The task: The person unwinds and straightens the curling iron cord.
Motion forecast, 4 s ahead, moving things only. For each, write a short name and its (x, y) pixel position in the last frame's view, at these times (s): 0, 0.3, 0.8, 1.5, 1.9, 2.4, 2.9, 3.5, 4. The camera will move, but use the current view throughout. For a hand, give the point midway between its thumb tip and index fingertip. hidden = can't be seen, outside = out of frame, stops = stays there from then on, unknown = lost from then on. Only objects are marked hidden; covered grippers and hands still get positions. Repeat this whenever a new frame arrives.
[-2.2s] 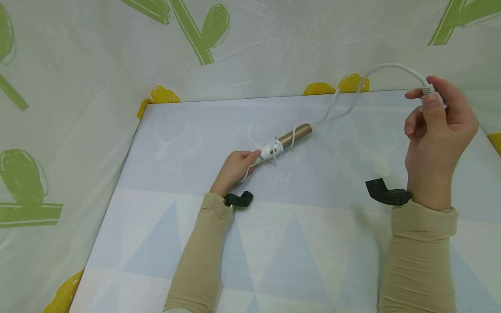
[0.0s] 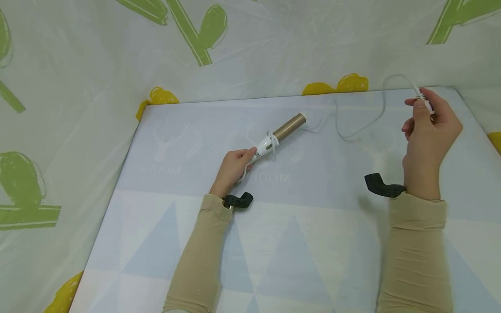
white power cord with plug: (348, 135) (340, 130) (324, 118) (313, 102) (318, 99) (318, 98) (291, 113) (277, 115) (297, 111)
right hand: (421, 93) (381, 99) (353, 107) (317, 131) (328, 132) (322, 130) (291, 139) (298, 135) (340, 115)

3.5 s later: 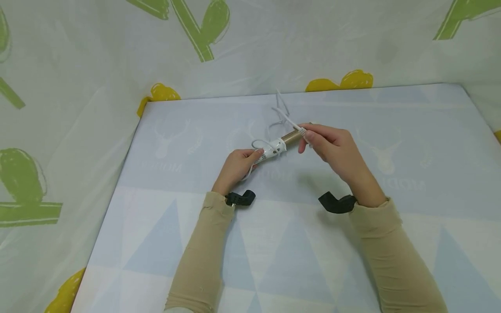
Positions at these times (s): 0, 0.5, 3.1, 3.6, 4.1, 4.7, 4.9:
white and gold curling iron: (279, 145) (279, 145) (271, 138) (269, 136) (268, 134) (266, 132) (266, 131)
white power cord with plug: (280, 111) (301, 108) hidden hidden (350, 119) (325, 136) (319, 140)
left hand: (259, 159) (259, 159) (255, 152) (255, 149) (249, 150) stops
right hand: (301, 132) (346, 112) unknown

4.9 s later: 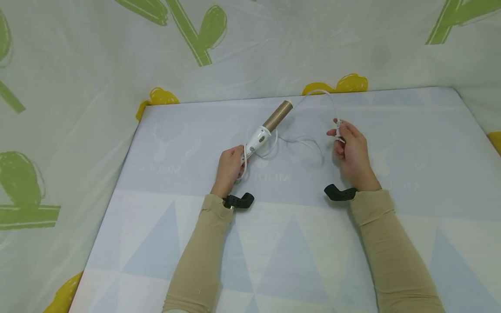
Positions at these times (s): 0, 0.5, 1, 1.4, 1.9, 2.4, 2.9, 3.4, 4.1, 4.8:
white and gold curling iron: (263, 133) (262, 132) (267, 136) (269, 139) (275, 146) (278, 152) (279, 155) (279, 157) (280, 162) (281, 163)
white power cord with plug: (315, 142) (301, 143) (306, 147) (318, 139) (336, 125) (331, 120) (312, 123) (310, 120) (332, 101) (362, 88)
left hand: (243, 150) (243, 150) (245, 152) (247, 154) (250, 160) (254, 160) (254, 166) (253, 167) (258, 169) (261, 167)
right hand: (338, 121) (317, 130) (337, 126) (375, 123) (381, 126) (361, 124) (345, 122) (341, 122) (374, 102) (426, 89)

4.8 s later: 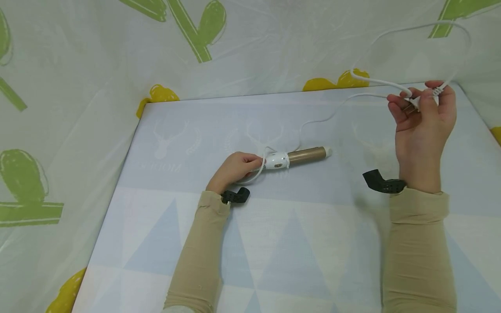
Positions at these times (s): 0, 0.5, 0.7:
white and gold curling iron: (282, 160) (277, 155) (271, 151)
white power cord with plug: (363, 83) (386, 88) (372, 100)
right hand: (429, 85) (465, 85) (452, 89)

